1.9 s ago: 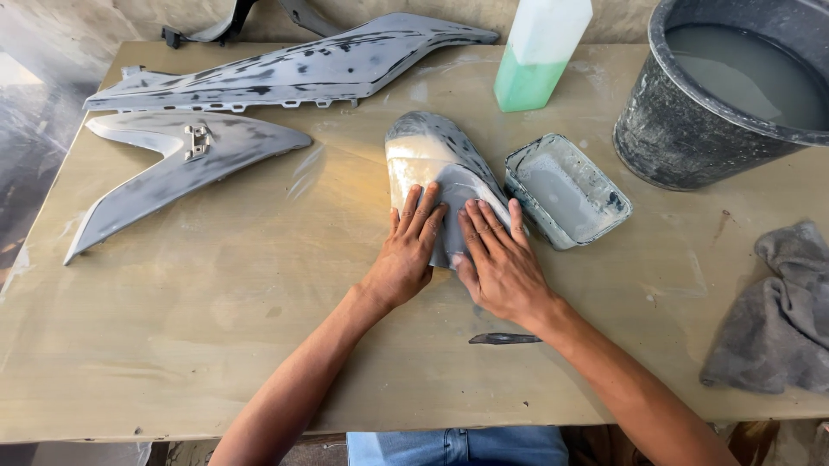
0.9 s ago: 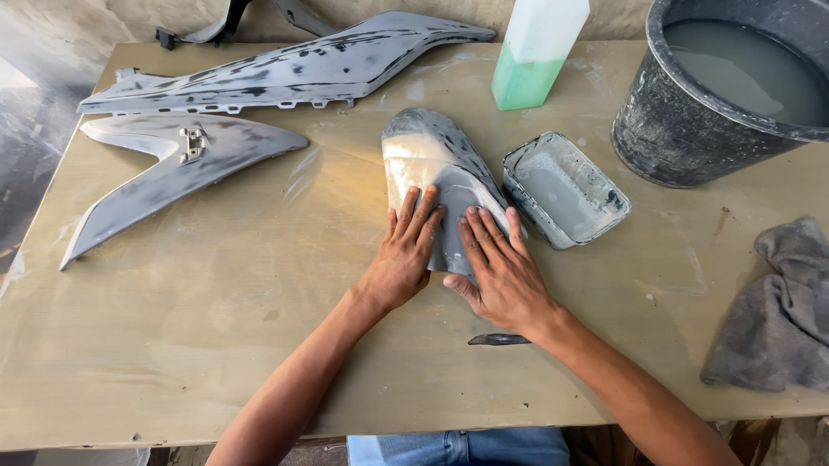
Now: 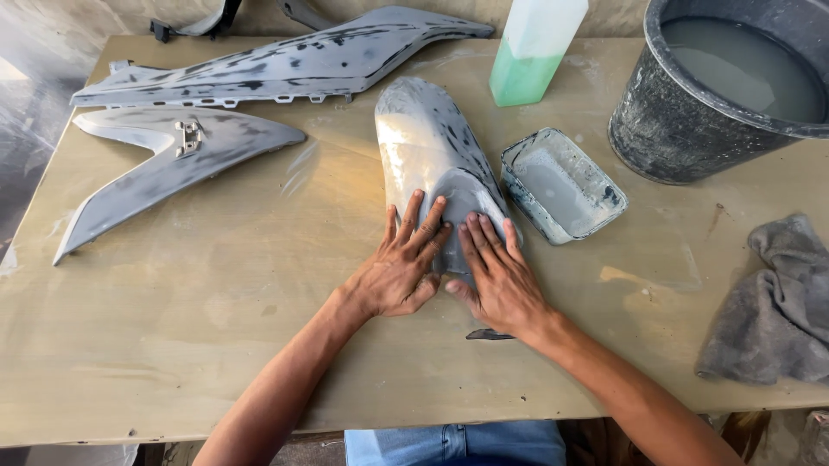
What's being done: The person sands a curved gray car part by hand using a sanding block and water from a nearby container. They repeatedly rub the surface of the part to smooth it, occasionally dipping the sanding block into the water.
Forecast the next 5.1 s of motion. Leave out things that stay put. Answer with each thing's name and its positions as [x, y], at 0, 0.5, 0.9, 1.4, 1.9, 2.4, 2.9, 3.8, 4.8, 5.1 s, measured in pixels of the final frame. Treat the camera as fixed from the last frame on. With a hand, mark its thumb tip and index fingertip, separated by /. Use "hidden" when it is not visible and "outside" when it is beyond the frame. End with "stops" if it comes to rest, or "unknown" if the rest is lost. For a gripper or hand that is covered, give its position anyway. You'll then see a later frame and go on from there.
left hand: [430, 281]/[447, 226] [454, 190]/[409, 139] [451, 193]/[411, 138] [449, 189]/[409, 136] [450, 191]/[411, 135] [449, 190]/[415, 134] [447, 191]/[414, 135] stops
right hand: [445, 285]/[461, 228] [452, 311]/[467, 249] [442, 282]/[459, 223] [440, 281]/[458, 223] [439, 281]/[456, 223] [438, 284]/[454, 228] [439, 288]/[456, 232] [434, 265]/[455, 211] [432, 270]/[451, 212] [438, 287]/[459, 229]

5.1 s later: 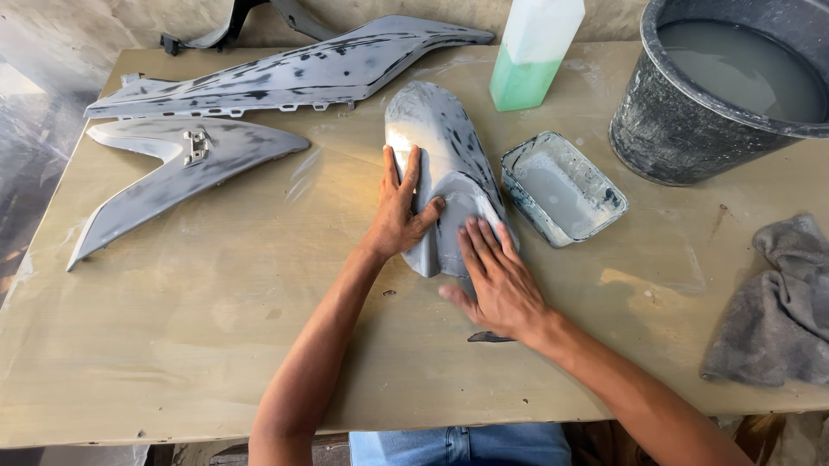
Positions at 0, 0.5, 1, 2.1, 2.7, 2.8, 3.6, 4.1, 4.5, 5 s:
right hand: [439, 290]/[459, 232] [436, 285]/[458, 227] [451, 260]/[458, 219] [443, 268]/[459, 224] [449, 296]/[465, 243] [450, 291]/[465, 241] [451, 284]/[463, 238] [447, 301]/[464, 246] [444, 278]/[461, 227] [441, 290]/[462, 233]

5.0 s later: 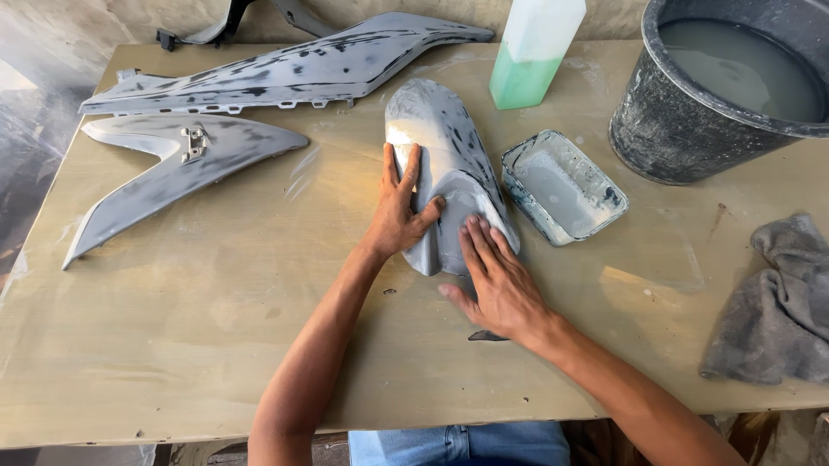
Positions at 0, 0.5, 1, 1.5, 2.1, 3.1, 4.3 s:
right hand: [440, 289]/[461, 231] [436, 289]/[458, 230] [440, 292]/[459, 231] [440, 286]/[457, 225] [447, 317]/[463, 252] [444, 306]/[463, 245] [448, 271]/[465, 218]

